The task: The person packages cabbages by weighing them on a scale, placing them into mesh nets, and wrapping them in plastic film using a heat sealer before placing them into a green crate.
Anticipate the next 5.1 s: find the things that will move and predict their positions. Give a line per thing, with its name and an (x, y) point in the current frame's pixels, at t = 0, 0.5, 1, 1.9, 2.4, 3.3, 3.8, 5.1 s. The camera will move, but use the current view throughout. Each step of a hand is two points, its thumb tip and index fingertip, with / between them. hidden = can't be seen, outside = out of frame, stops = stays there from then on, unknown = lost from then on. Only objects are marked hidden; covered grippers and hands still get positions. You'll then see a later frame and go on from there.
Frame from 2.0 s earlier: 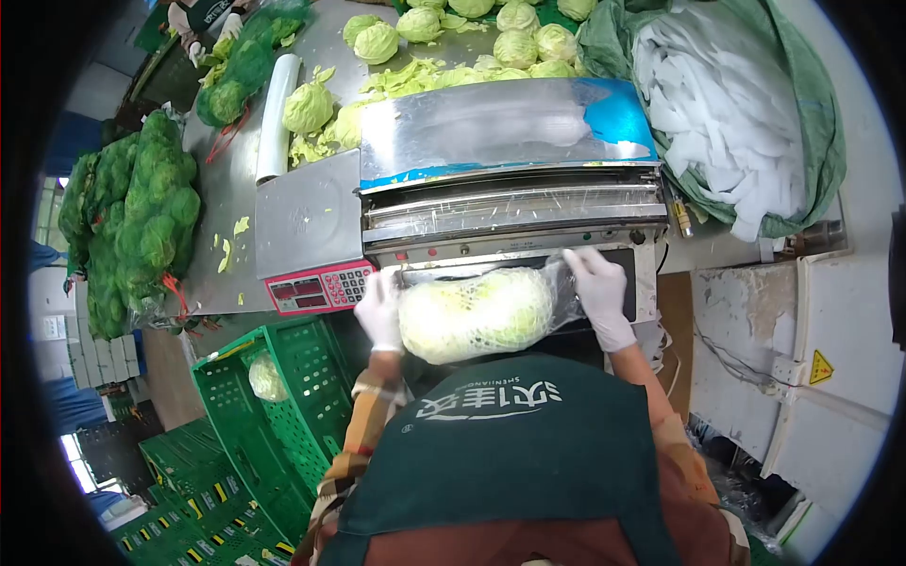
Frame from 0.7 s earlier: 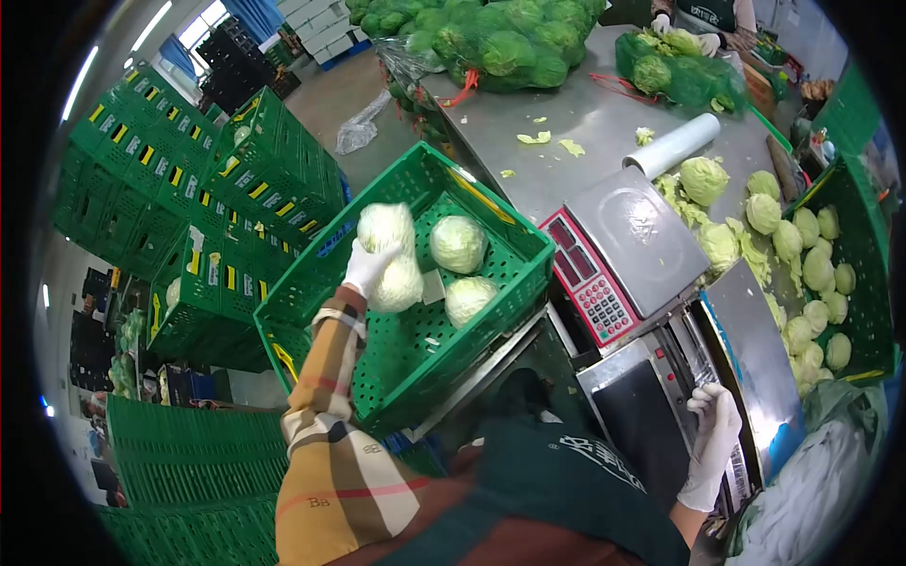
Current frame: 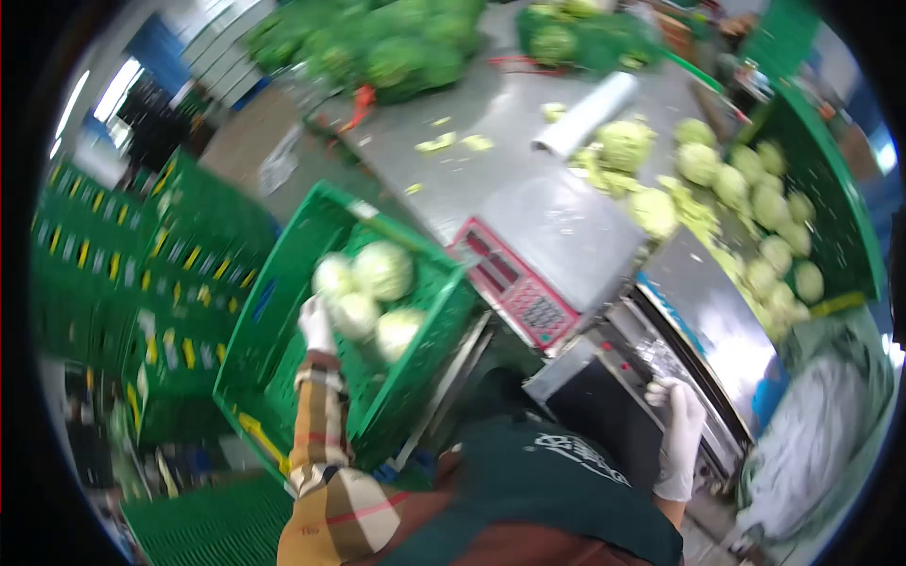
large green cabbage: (624, 144) (624, 144) (624, 142) (737, 224) (703, 278) (618, 213) (611, 207) (601, 210)
torn cabbage leaf: hidden hidden hidden (765, 235) (851, 284) hidden hidden hidden
left hand: (320, 297)/(318, 292) (631, 154)/(603, 121) (624, 122)/(621, 137) (707, 210)/(717, 211) (688, 247)/(716, 272) (619, 236)/(625, 183) (601, 229)/(593, 200) (616, 304)/(646, 315)
right hand: (676, 384)/(661, 381) (723, 414)/(718, 402) (749, 423)/(745, 415) (752, 286)/(777, 252) (851, 285)/(840, 272) (799, 400)/(803, 403) (831, 439)/(835, 439) (652, 396)/(627, 391)

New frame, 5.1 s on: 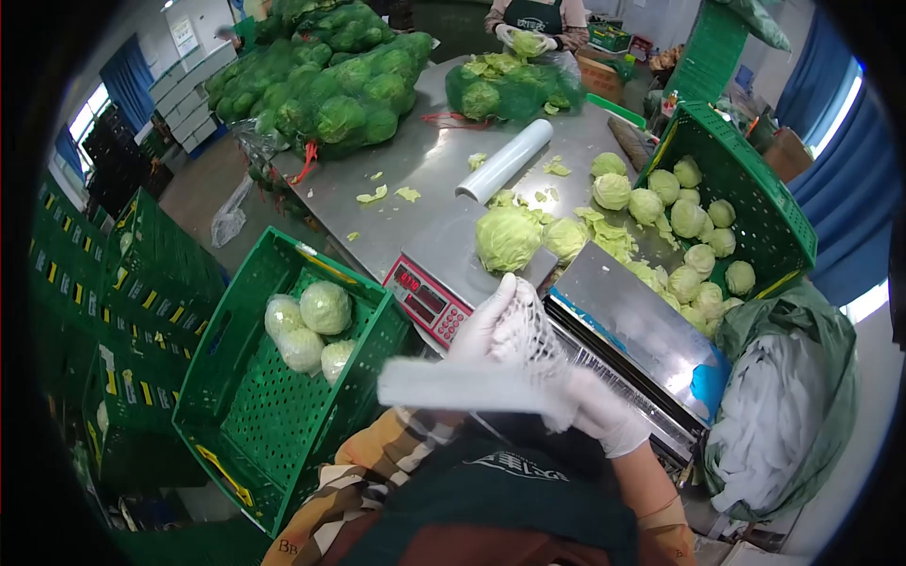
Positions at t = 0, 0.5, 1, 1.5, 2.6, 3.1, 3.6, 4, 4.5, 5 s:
large green cabbage: (508, 238) (508, 238) (508, 238) (508, 238) (508, 238) (499, 210) (577, 302) (589, 317) (669, 319) (683, 328)
white foam mesh sleeve: (510, 354) (541, 332) (564, 383) (500, 352) (561, 271) (492, 235) (587, 270) (620, 324) (665, 309) (680, 321)
left hand: (502, 291)/(525, 292) (512, 313)/(531, 323) (516, 283)/(550, 297) (533, 296)/(545, 305) (507, 277)/(503, 281) (488, 216)/(503, 219) (624, 300)/(618, 275) (626, 359)/(625, 327) (649, 284)/(667, 298) (672, 327)/(666, 333)
right hand: (557, 372)/(535, 373) (564, 307)/(552, 300) (590, 320)/(562, 297) (580, 315)/(552, 304) (599, 258)/(589, 262) (528, 216)/(513, 218) (623, 251)/(610, 270) (674, 327)/(657, 331) (716, 344)/(706, 324) (709, 336)/(699, 331)

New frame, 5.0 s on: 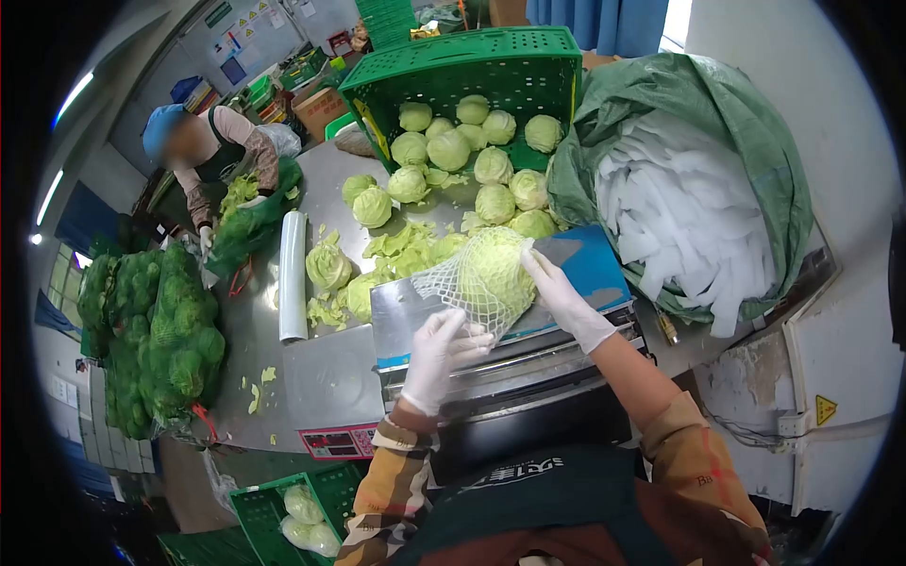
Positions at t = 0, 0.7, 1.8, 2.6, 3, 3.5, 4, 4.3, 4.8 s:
large green cabbage: (494, 276) (494, 284) (469, 272) (512, 275) (503, 275) (498, 292) stops
white foam mesh sleeve: (477, 283) (489, 288) (462, 275) (508, 276) (497, 277) (492, 292) stops
clear plastic film sheet: hidden hidden hidden hidden hidden hidden hidden (516, 358) (533, 377)
left hand: (461, 311)/(472, 310) (507, 328)/(519, 323) (444, 276)/(452, 272) (511, 251)/(496, 218) (475, 254)/(484, 255) (452, 251)/(465, 264) (402, 371)/(404, 344) (409, 389)/(438, 370) (428, 409)/(437, 396)
right hand: (522, 257)/(520, 251) (532, 265)/(535, 266) (506, 284)/(504, 247) (547, 306)/(558, 303) (540, 280)/(535, 267) (522, 300)/(530, 252) (615, 321)/(611, 291) (629, 329)/(598, 324) (633, 352)/(627, 348)

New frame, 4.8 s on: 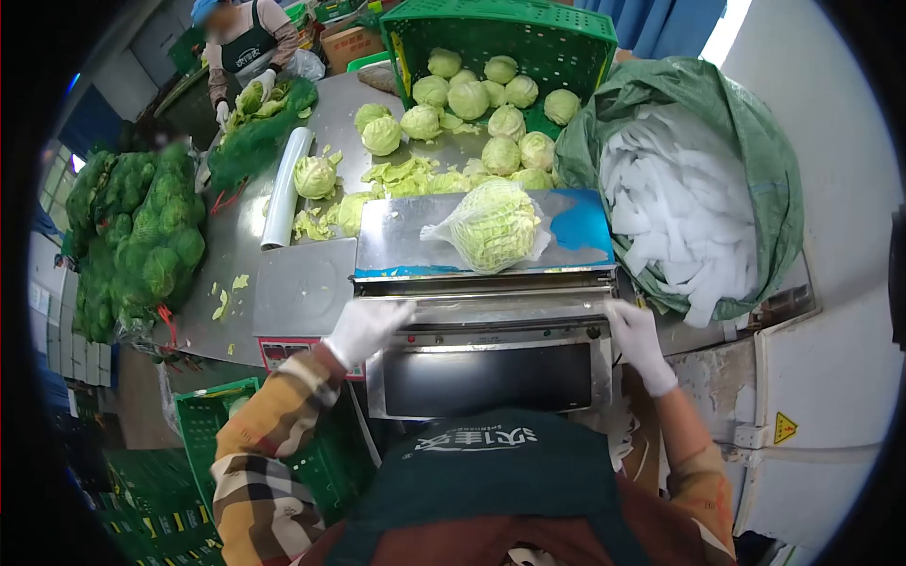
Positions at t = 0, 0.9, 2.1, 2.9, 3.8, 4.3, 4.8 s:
large green cabbage: (494, 225) (485, 211) (474, 396) (420, 393) (379, 445) (410, 433) (239, 489)
white foam mesh sleeve: (488, 226) (485, 213) (478, 395) (422, 393) (368, 447) (391, 440) (228, 491)
clear plastic film sheet: (510, 307) (487, 206) (499, 378) (433, 388) (346, 450) (373, 445) (212, 495)
left hand: (399, 319)/(411, 306) (478, 241)/(475, 170) (416, 420)/(421, 425) (332, 371)/(341, 379) (376, 381)/(384, 369) (364, 384)/(410, 383) (220, 509)/(228, 479)
right hand: (610, 307)/(605, 305) (518, 221)/(511, 177) (565, 402)/(561, 392) (513, 348)/(520, 356) (350, 402)/(366, 399) (371, 381)/(362, 396) (396, 329)/(377, 341)

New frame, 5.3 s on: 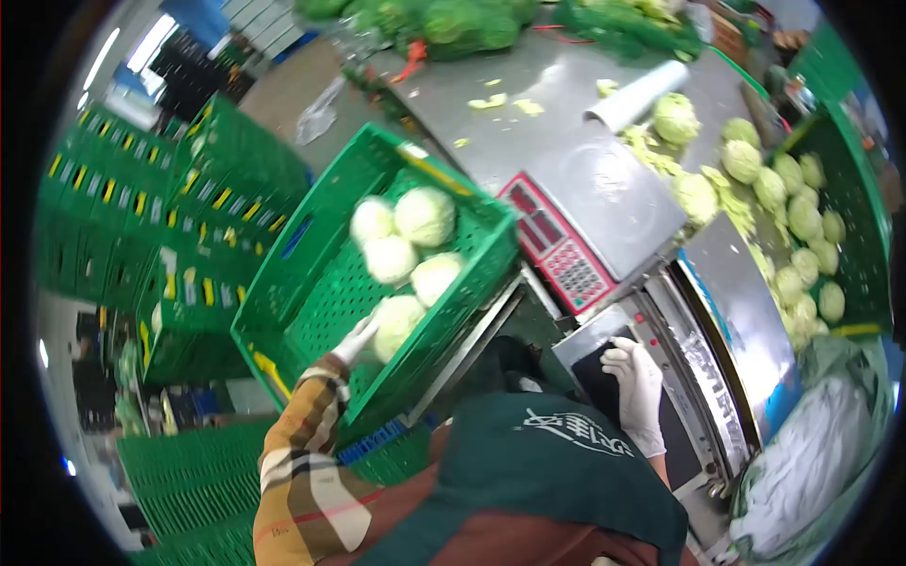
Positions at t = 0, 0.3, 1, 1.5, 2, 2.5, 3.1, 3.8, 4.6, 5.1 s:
pale green cabbage: (694, 198) (694, 198) (699, 177) (646, 184) (655, 205) (655, 219) (655, 219) (655, 219) (655, 219) (621, 189)
white foam mesh sleeve: (399, 327) hidden hidden hidden hidden (385, 315) stops
white foam mesh sleeve: hidden hidden hidden hidden hidden (842, 454) (711, 391) (696, 421) (673, 255) (625, 220)
clear plastic film sheet: (399, 327) hidden hidden hidden hidden (385, 315) stops
left hand: (376, 322)/(376, 316) (477, 200)/(468, 168) (705, 162)/(697, 165) (635, 152)/(639, 172) (639, 185)/(638, 157) (727, 334)/(738, 307) (757, 354)/(771, 356) (717, 372)/(708, 394) (610, 242)/(623, 251) (573, 177)/(627, 171)
right hand: (634, 348)/(616, 342) (659, 366)/(644, 359) (765, 437)/(763, 425) (789, 454)/(787, 449) (782, 427)/(788, 419) unknown

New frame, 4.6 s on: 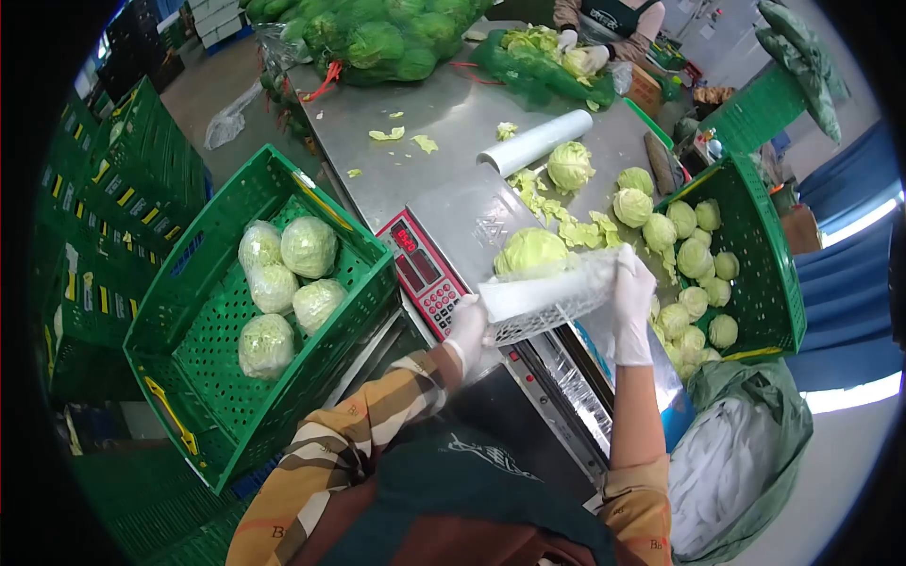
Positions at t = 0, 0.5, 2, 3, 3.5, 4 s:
pale green cabbage: (534, 260) (500, 234) (649, 368) (647, 379) (647, 379) (656, 373)
white foam mesh sleeve: (549, 297) (500, 265) (636, 363) (642, 377) (642, 377) (653, 372)
clear plastic film sheet: hidden hidden hidden (607, 413) (672, 447) (643, 381)
left hand: (485, 284)/(499, 292) (453, 220)/(507, 218) (646, 319)/(630, 344) (566, 354)/(584, 355) (621, 378)/(623, 370) (626, 384)/(666, 330)
right hand: (621, 251)/(610, 257) (566, 229)/(551, 230) (679, 372)/(665, 370) (637, 472)/(637, 460) (700, 524)/(689, 520) (637, 413)/(685, 372)

